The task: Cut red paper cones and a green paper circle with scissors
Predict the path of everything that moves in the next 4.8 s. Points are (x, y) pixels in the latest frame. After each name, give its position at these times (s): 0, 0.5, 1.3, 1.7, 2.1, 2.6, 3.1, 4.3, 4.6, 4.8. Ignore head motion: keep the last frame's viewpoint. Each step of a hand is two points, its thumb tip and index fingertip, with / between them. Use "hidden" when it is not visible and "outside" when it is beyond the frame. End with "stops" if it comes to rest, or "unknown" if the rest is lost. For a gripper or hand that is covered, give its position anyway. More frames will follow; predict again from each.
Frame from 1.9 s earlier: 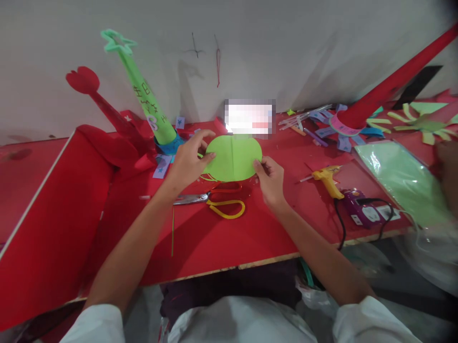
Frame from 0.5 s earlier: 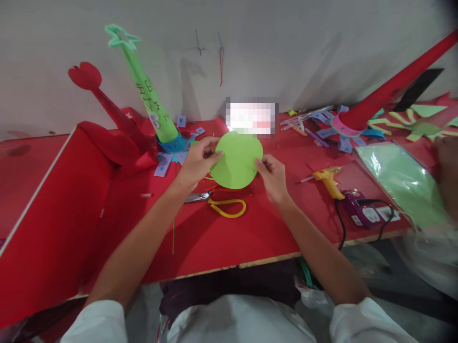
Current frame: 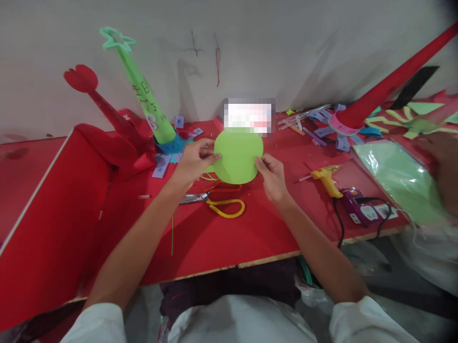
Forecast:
green paper circle: (238, 156) (238, 162) (228, 163) (233, 163) (234, 160) (219, 171) (222, 176) (214, 193) stops
small red paper cone: (143, 162) (143, 162) (143, 162) (143, 162) (143, 162) (143, 162) (143, 162) hidden hidden (194, 160)
left hand: (223, 157)/(220, 148) (237, 164)/(231, 156) (227, 160)/(222, 152) (226, 159)/(219, 150) (220, 160)/(214, 150) (214, 152)/(216, 150) (216, 153)/(219, 152) (149, 169)/(148, 155) (151, 159)/(147, 144) (199, 150)/(197, 127)
right hand: (255, 158)/(262, 172) (250, 164)/(249, 166) (245, 166)/(244, 162) (251, 161)/(252, 160) (252, 161)/(254, 160) (239, 170)/(241, 176) (237, 172)/(241, 178) (234, 175)/(234, 168) (238, 173)/(236, 170) (231, 182)/(229, 164)

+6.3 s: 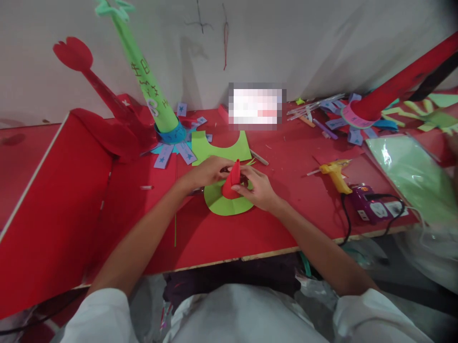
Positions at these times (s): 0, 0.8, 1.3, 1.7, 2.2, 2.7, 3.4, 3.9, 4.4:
green paper circle: (228, 197) (228, 197) (229, 185) (249, 142) (245, 148) (243, 151) (223, 171) (226, 187) (225, 184)
small red paper cone: (233, 181) (233, 182) (240, 178) (273, 154) (267, 155) (267, 156) (245, 172) (238, 162) (244, 162)
scissors with yellow and red handles: (200, 191) (200, 191) (200, 191) (200, 191) (211, 190) (206, 203) (169, 187) stops
left hand: (231, 177)/(231, 177) (217, 168)/(213, 171) (219, 166)/(226, 158) (209, 146)/(215, 147) (238, 192)/(241, 189) (234, 223)/(240, 217) (155, 221)/(179, 218) (215, 172)/(215, 161) (211, 173)/(212, 167)
right hand: (230, 186)/(226, 173) (230, 186)/(229, 174) (239, 170)/(237, 169) (285, 144)/(278, 145) (279, 146)/(270, 151) (280, 145)/(271, 151) (251, 163)/(244, 163) (244, 161)/(237, 149) (247, 167)/(244, 157)

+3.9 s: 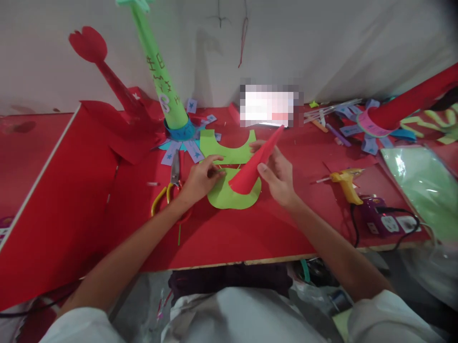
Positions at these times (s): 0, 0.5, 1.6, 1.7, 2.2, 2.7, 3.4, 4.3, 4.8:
small red paper cone: (253, 167) (258, 167) (236, 184) stops
left hand: (223, 172)/(223, 161) (219, 173)/(220, 166) (220, 176)/(226, 170) (223, 179)/(229, 169) (234, 192)/(234, 175) (232, 190)/(233, 175) (233, 192)/(235, 178) stops
right hand: (258, 165)/(250, 152) (259, 171)/(256, 160) (235, 191)/(229, 179) (233, 193)/(228, 179) (233, 192)/(228, 181) (237, 195)/(230, 182) (237, 197)/(230, 185) stops

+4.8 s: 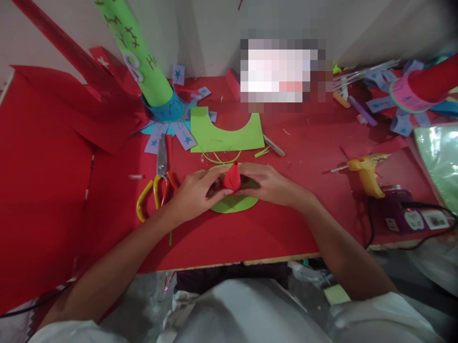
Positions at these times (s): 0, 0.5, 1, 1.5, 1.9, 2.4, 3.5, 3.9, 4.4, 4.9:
small red paper cone: (233, 177) (232, 177) (232, 177) (232, 177) (232, 177) (232, 177) (233, 177) (232, 178) (263, 150) (291, 127)
left hand: (230, 189)/(230, 172) (230, 189)/(229, 173) (231, 189)/(229, 172) (231, 189)/(228, 172) (230, 190)/(229, 174) (230, 191)/(228, 173) (231, 191)/(229, 173) (231, 191)/(229, 172) (236, 203)/(226, 193) (235, 205)/(242, 206)
right hand: (234, 194)/(225, 180) (233, 194)/(225, 181) (234, 193)/(225, 179) (234, 195)/(226, 179) (235, 192)/(229, 173) (235, 193)/(224, 170) (234, 193)/(225, 177) (232, 197)/(223, 175) (252, 168)/(246, 150) (283, 141)/(272, 134)

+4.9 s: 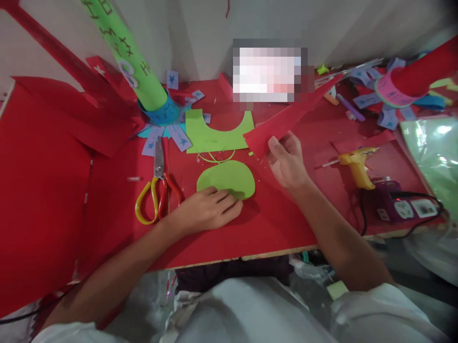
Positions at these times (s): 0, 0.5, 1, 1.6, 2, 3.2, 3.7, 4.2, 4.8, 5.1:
green paper circle: (226, 181) (220, 177) (235, 178) (222, 196) (228, 192) stops
small red paper cone: (279, 125) (286, 122) (289, 122) (253, 151) (229, 176) (224, 180) stops
white pen: (265, 143) (265, 143) (265, 143) (265, 143) (265, 143) (265, 143) (267, 145) (257, 138) (282, 133) (282, 132)
left hand: (230, 202)/(237, 203) (197, 169)/(197, 159) (216, 192)/(224, 195) (212, 174)/(217, 163) (208, 163)/(215, 153) (227, 190)/(228, 169) (225, 190)/(229, 173) (229, 193)/(229, 171) (223, 201)/(222, 163) (226, 197)/(225, 149)
right hand: (271, 138)/(263, 133) (278, 133)/(263, 126) (281, 131)/(265, 122) (245, 169)/(239, 152) (222, 195)/(216, 176) (247, 167)/(239, 162) (273, 153)/(265, 140) (266, 153)/(252, 139) (287, 140)/(271, 140) (282, 148)/(271, 137)

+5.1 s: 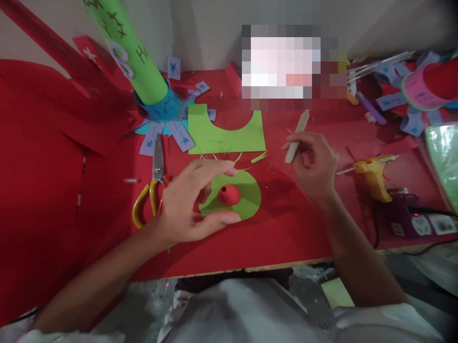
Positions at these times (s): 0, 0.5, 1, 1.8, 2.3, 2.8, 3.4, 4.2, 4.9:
white pen: (297, 136) (301, 146) (261, 159) (257, 161) (257, 163) (261, 168) (258, 171) (258, 179) (257, 176)
left hand: (237, 219)/(238, 164) (243, 193)/(245, 192) (244, 199)/(243, 198) (243, 198)/(242, 193) (240, 195)/(238, 189) (241, 193)/(239, 191) (241, 194)/(238, 192) (240, 191)/(235, 191) (235, 185)/(232, 184)
right hand: (296, 153)/(284, 141) (290, 147)/(286, 143) (249, 162)/(247, 167) (247, 167)/(245, 170) (245, 169)/(245, 172) (247, 176)/(238, 174) (245, 178)/(238, 177) (242, 181)/(235, 178) (242, 178)/(234, 175)

